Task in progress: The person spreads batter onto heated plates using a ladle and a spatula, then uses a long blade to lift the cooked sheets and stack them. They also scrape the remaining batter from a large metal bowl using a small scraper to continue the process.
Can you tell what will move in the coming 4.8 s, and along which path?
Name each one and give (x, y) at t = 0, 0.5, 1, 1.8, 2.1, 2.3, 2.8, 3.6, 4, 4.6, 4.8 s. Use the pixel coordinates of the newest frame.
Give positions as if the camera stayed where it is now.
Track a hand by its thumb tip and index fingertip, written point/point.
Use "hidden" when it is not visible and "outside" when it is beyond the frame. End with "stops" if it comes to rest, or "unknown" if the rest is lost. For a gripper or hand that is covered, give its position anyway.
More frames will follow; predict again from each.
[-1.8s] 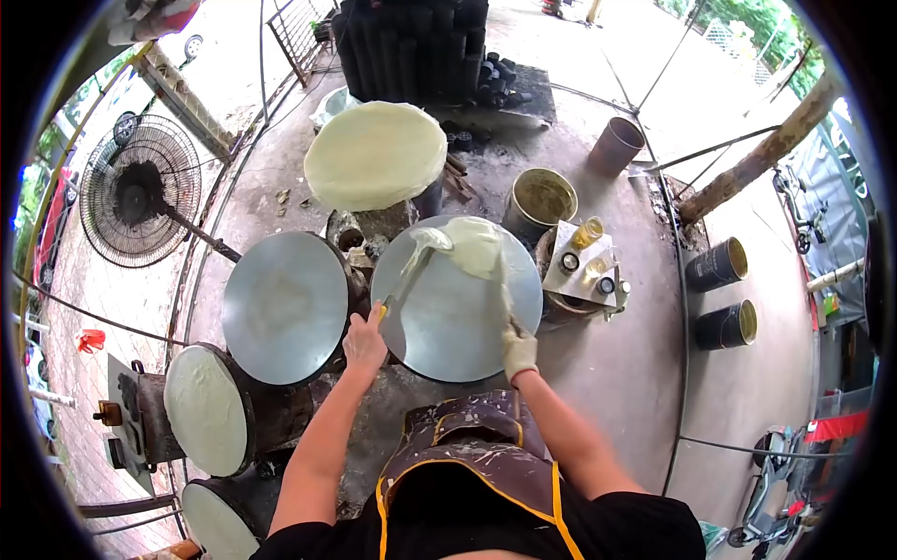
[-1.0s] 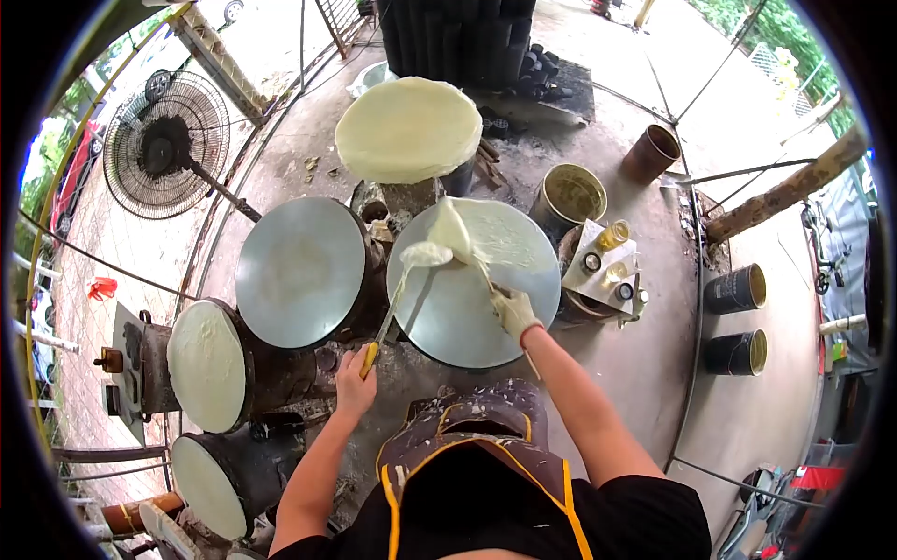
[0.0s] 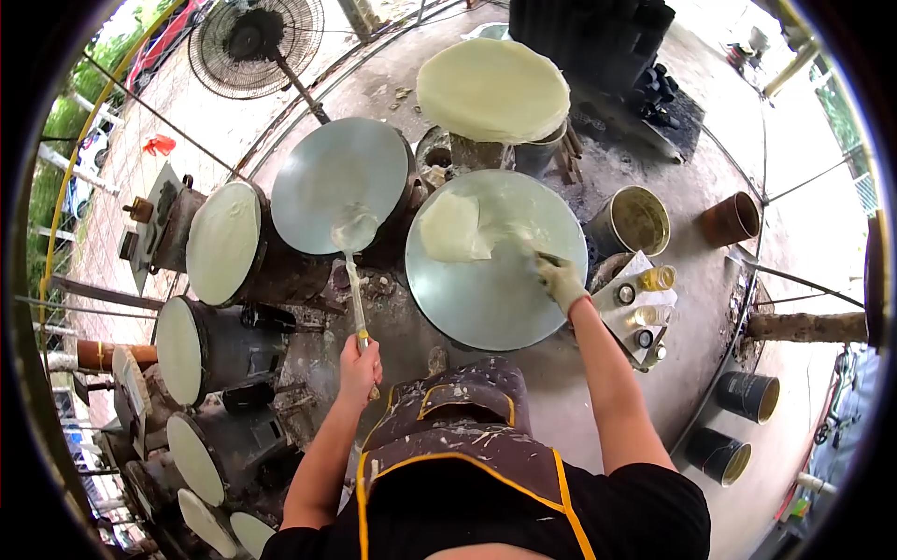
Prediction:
long-handled metal ladle: (353, 231) (442, 288) (446, 305) (344, 255) (259, 294) (248, 328) (259, 356) (408, 407) (414, 383) (413, 359) (429, 361)
long wooden-handled spatula blade: (530, 252) (521, 258) (496, 299) (403, 334) (393, 338) (437, 348) (440, 359) (544, 352) (549, 357) (537, 333) (549, 334)
left hand: (377, 343)/(374, 345) (403, 402)/(396, 396) (407, 417)/(399, 409) (317, 391)/(318, 384) (268, 412)/(270, 408) (261, 437)/(263, 427) (288, 468)/(292, 456) (418, 523)/(416, 511) (404, 503)/(404, 491) (389, 464)/(392, 457) (402, 457)/(407, 454)
right hand: (533, 265)/(529, 267) (536, 275)/(530, 274) (533, 313)/(527, 310) (401, 363)/(405, 360) (388, 360)/(394, 355) (416, 361)/(418, 358) (445, 387)/(447, 382) (542, 389)/(544, 385) (550, 397)/(553, 386) (534, 354)/(536, 343) (543, 350)/(546, 339)

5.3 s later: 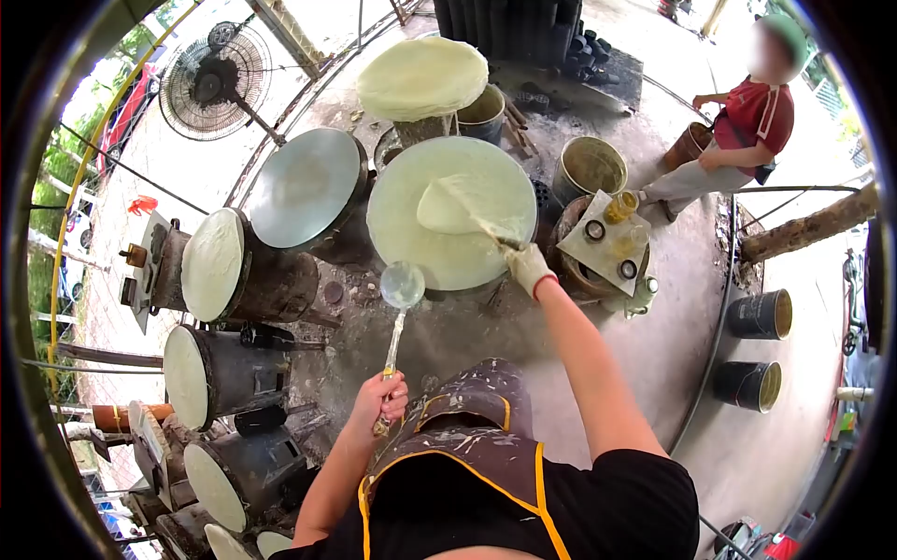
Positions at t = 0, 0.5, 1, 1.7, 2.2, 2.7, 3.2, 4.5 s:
long-handled metal ladle: (402, 284) (410, 232) (392, 230) (287, 127) (287, 125) (268, 136) (254, 153) (160, 208)
long wooden-handled spatula blade: (489, 228) (471, 295) (474, 281) (354, 190) (318, 169) (313, 184) (296, 177) (280, 188)
left hand: (396, 374)/(400, 376) (435, 319)/(429, 321) (381, 336)/(381, 336) (283, 201)/(283, 199) (265, 188)/(266, 182) (240, 197)/(243, 181) (221, 216)/(226, 197) (184, 260)/(184, 258)
right hand: (504, 248)/(501, 242) (479, 314)/(478, 309) (492, 292)/(490, 287) (351, 209)/(355, 210) (317, 198)/(322, 190) (311, 201)/(318, 193) (294, 184)/(300, 185) (297, 182)/(299, 187)

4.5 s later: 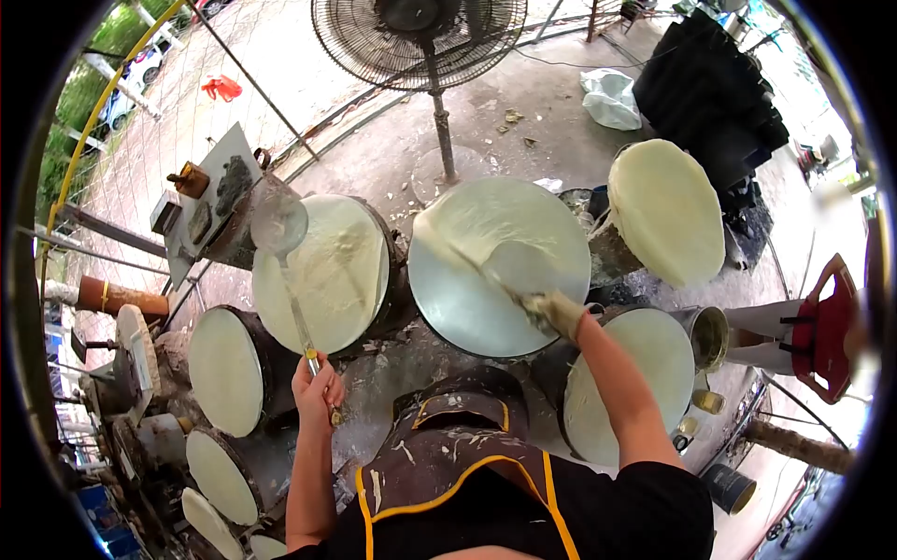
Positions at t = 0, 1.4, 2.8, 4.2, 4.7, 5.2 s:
long-handled metal ladle: (278, 221) (278, 328) (314, 395) (379, 353) (432, 357) (446, 328)
long wooden-handled spatula blade: (493, 280) (508, 344) (488, 376) (538, 331) (549, 324) (542, 356)
left hand: (328, 365)/(325, 356) (310, 444)/(314, 437) (325, 492)/(331, 482) (359, 463)/(370, 452) (414, 465)/(418, 457) (440, 424)/(434, 423)
right hand: (528, 298)/(522, 300) (524, 385)/(517, 380) (483, 410)/(487, 403) (537, 356)/(545, 340) (553, 343)/(554, 333) (548, 385)/(542, 380)

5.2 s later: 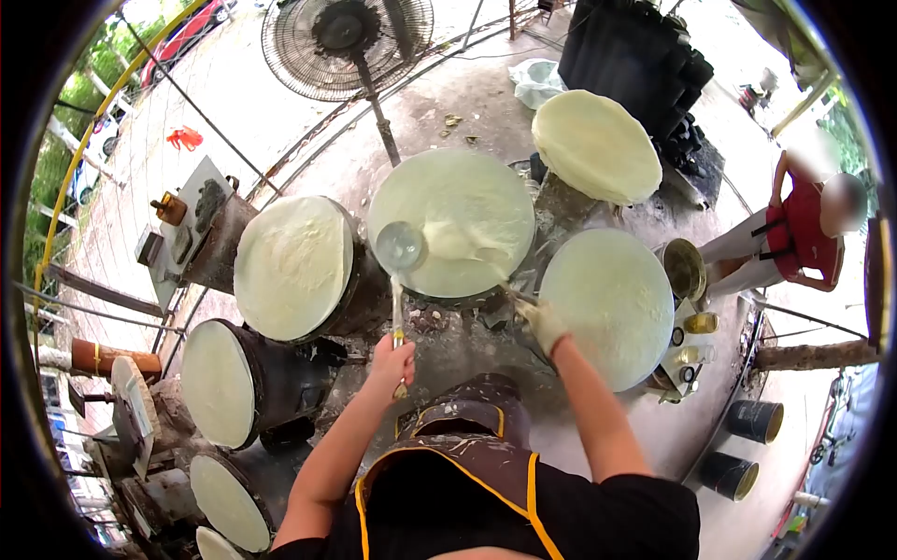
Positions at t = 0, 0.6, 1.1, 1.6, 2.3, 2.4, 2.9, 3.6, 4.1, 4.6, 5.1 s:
long-handled metal ladle: (399, 248) (392, 241) (290, 357) (210, 379) (197, 358) (195, 356) (254, 297) (330, 239) (311, 273) (271, 459) outside
long wooden-handled spatula blade: (502, 277) (472, 288) (406, 305) (222, 442) (219, 426) (218, 424) (282, 378) (355, 342) (350, 376) (337, 500) outside
large round cooked sheet: (293, 266) (293, 266) (293, 266) (293, 266) (275, 272) (258, 266) (503, 158) (596, 133) (586, 140) (586, 140) hidden
left hand: (414, 345)/(408, 347) (394, 357)/(398, 359) (340, 427)/(341, 434) (247, 424)/(260, 434) (218, 412)/(225, 415) (217, 411)/(224, 413) (265, 365)/(275, 367) (325, 324)/(343, 323) (327, 362)/(339, 361) (329, 483)/(343, 481) outside
right hand: (515, 302)/(509, 302) (481, 308)/(482, 297) (439, 330)/(433, 329) (255, 427)/(244, 410) (301, 245)/(316, 243) (284, 240)/(294, 240) (553, 77)/(556, 77) (596, 170)/(594, 169) (601, 187)/(603, 183) (345, 426)/(326, 426) outside

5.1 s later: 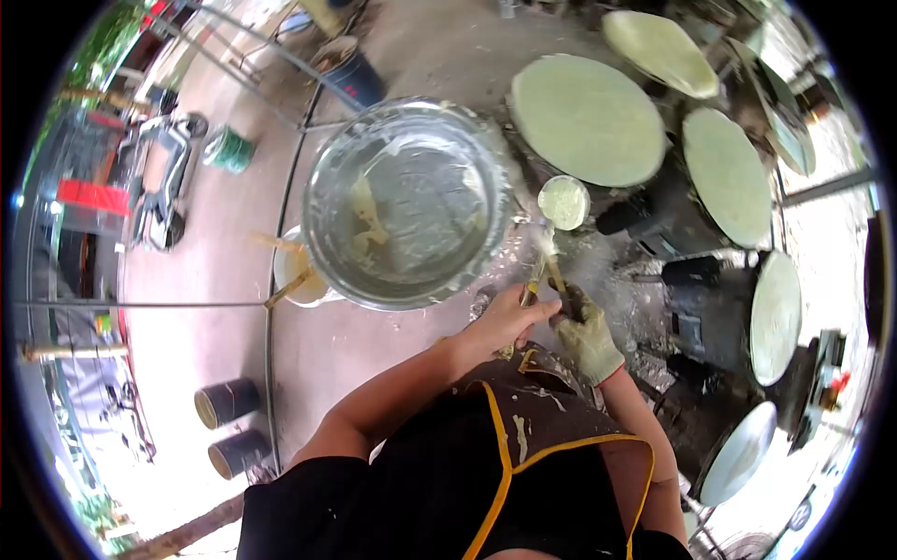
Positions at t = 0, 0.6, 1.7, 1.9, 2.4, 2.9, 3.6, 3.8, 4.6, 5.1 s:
long-handled metal ladle: (563, 203) (397, 159) (382, 156) (379, 152) (404, 114) (456, 92) (466, 85) (461, 87) (462, 98) (469, 89)
long wooden-handled spatula blade: (552, 269) (415, 136) (391, 134) (391, 130) (426, 101) (479, 85) (485, 78) (482, 77) (486, 88) (493, 80)
small yellow plastic scraper: (304, 269) (304, 269) (313, 257) (308, 268) (256, 289) (471, 241) (402, 156) (388, 148) (397, 141) (479, 173)
left hand: (560, 305)/(549, 308) (399, 237)/(420, 247) (320, 256)/(317, 262) (306, 264)/(305, 266) (264, 297)/(258, 296) (462, 256)/(468, 244) (399, 151)/(403, 156) (381, 154)/(380, 152) (381, 139)/(384, 139) (470, 181)/(471, 181)
right hand: (557, 320)/(557, 289) (412, 203)/(409, 197) (394, 181)/(397, 182) (393, 179)/(394, 178) (427, 149)/(423, 147) (474, 126)/(474, 128) (473, 114)/(472, 117) (470, 114)/(469, 117) (470, 126)/(469, 128) (480, 122)/(476, 121)

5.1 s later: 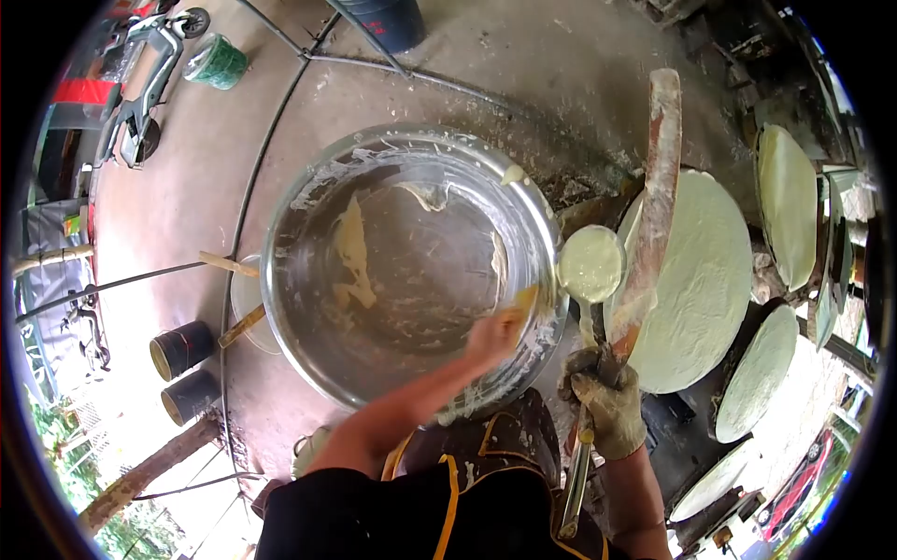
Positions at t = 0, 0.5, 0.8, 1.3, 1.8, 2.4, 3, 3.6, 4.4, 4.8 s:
long-handled metal ladle: (590, 263) (589, 275) (597, 264) (588, 278) (583, 279) (535, 277) (478, 267) (463, 264) (480, 247) (472, 263)
long wooden-handled spatula blade: (638, 287) (629, 286) (639, 282) (629, 295) (626, 293) (584, 296) (524, 279) (509, 274) (526, 258) (526, 277)
small yellow plastic scraper: (523, 304) (460, 229) (521, 289) (381, 230) (513, 289) (395, 326) (372, 238) (328, 242) (364, 180) (352, 245)
left hand: (507, 313)/(508, 306) (460, 233)/(459, 240) (516, 310)/(517, 306) (386, 224)/(380, 226) (515, 302)/(511, 291) (382, 338)/(382, 326) (358, 260)/(362, 245) (343, 260)/(340, 258) (346, 199)/(354, 187) (350, 262)/(349, 258)
right hand: (576, 381)/(572, 366) (577, 383)/(573, 371) (582, 373)/(576, 360) (577, 388)/(570, 374) (571, 382)/(566, 369) (534, 381)/(528, 370) (485, 365)/(481, 356) (471, 365)/(468, 355) (488, 352)/(481, 345) (483, 381)/(477, 371)

